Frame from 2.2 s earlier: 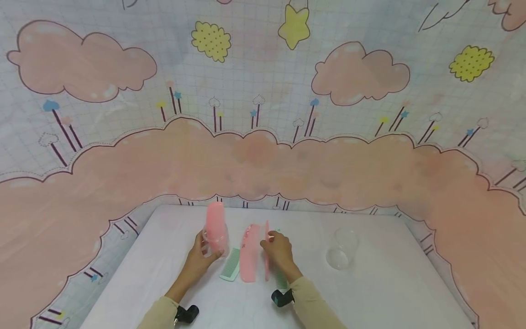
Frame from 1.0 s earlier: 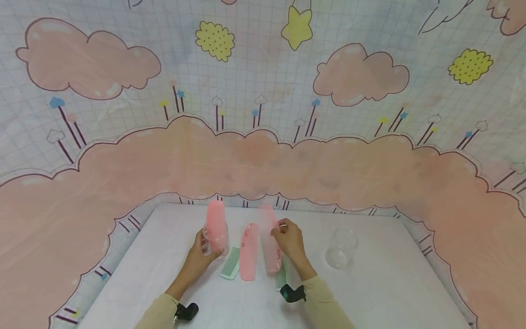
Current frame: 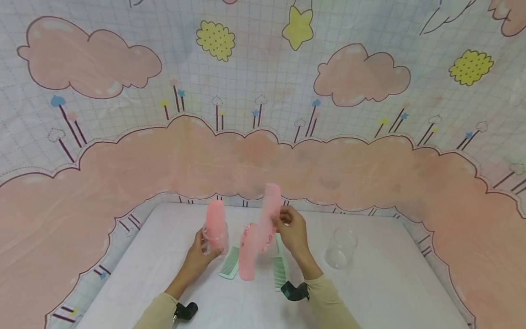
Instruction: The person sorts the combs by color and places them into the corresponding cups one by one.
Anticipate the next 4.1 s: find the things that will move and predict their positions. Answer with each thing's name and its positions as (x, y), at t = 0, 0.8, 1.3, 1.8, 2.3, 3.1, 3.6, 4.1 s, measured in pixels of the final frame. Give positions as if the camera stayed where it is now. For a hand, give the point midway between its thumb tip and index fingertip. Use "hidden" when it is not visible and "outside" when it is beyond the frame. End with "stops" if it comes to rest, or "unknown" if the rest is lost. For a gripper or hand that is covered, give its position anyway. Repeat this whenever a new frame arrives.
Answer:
pink comb with flower pattern: (269, 218) (250, 211) (242, 209) (230, 203) (220, 206) (214, 215) (213, 220) (214, 225)
right hand: (268, 214) (252, 211) (242, 208) (231, 202) (222, 202) (214, 208) (214, 214) (215, 218)

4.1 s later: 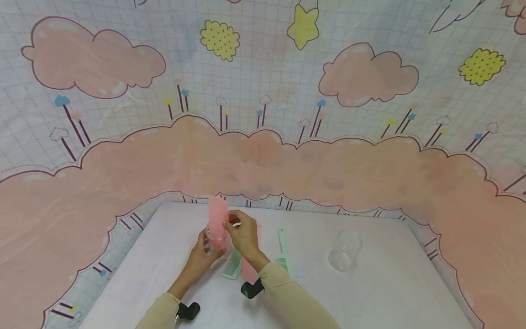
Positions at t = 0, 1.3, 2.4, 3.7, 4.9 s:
pink comb with flower pattern: (248, 262) (248, 262) (248, 262) (248, 262) (249, 249)
right hand: (219, 218) (221, 224) (232, 227) (242, 241) (241, 249)

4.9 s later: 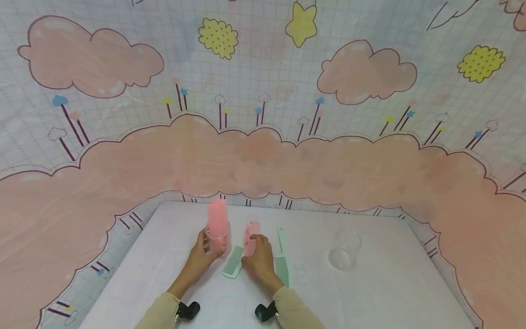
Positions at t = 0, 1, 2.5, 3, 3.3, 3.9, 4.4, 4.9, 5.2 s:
pink comb with flower pattern: (251, 249) (265, 247) (280, 234) (284, 226) (281, 221) (271, 212) (255, 210) (237, 210) (232, 209)
right hand: (241, 248) (257, 236) (277, 227) (283, 220) (280, 216) (269, 209) (250, 207) (235, 208) (231, 206)

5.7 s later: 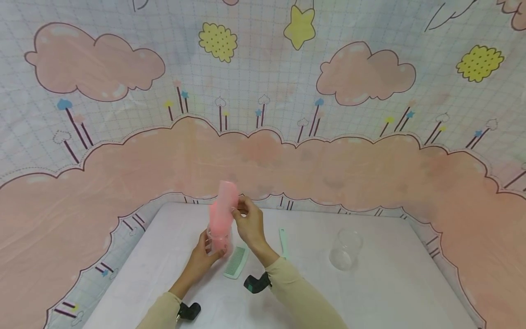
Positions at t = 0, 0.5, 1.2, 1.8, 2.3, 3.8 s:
pink comb with flower pattern: (224, 209) (221, 213) (219, 219) (219, 220) (218, 224) (218, 227)
right hand: (227, 205) (224, 210) (221, 214) (220, 216) (218, 221) (223, 223)

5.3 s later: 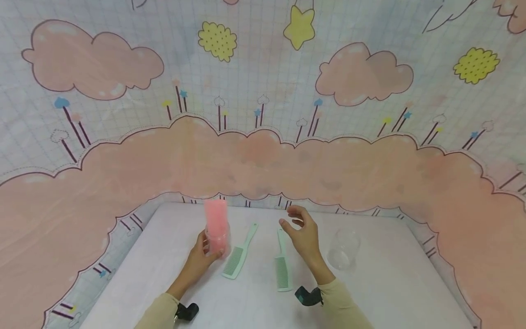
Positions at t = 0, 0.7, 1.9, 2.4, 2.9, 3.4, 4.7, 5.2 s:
right hand: (278, 214) (318, 216) (345, 234) (337, 239) stops

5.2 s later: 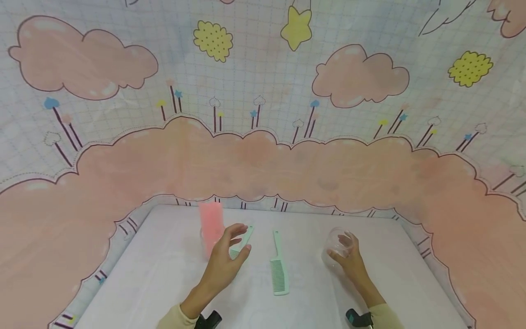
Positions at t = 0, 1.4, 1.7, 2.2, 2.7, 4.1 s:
left hand: (243, 235) (263, 239) (267, 241) (271, 244) (273, 245) (274, 249)

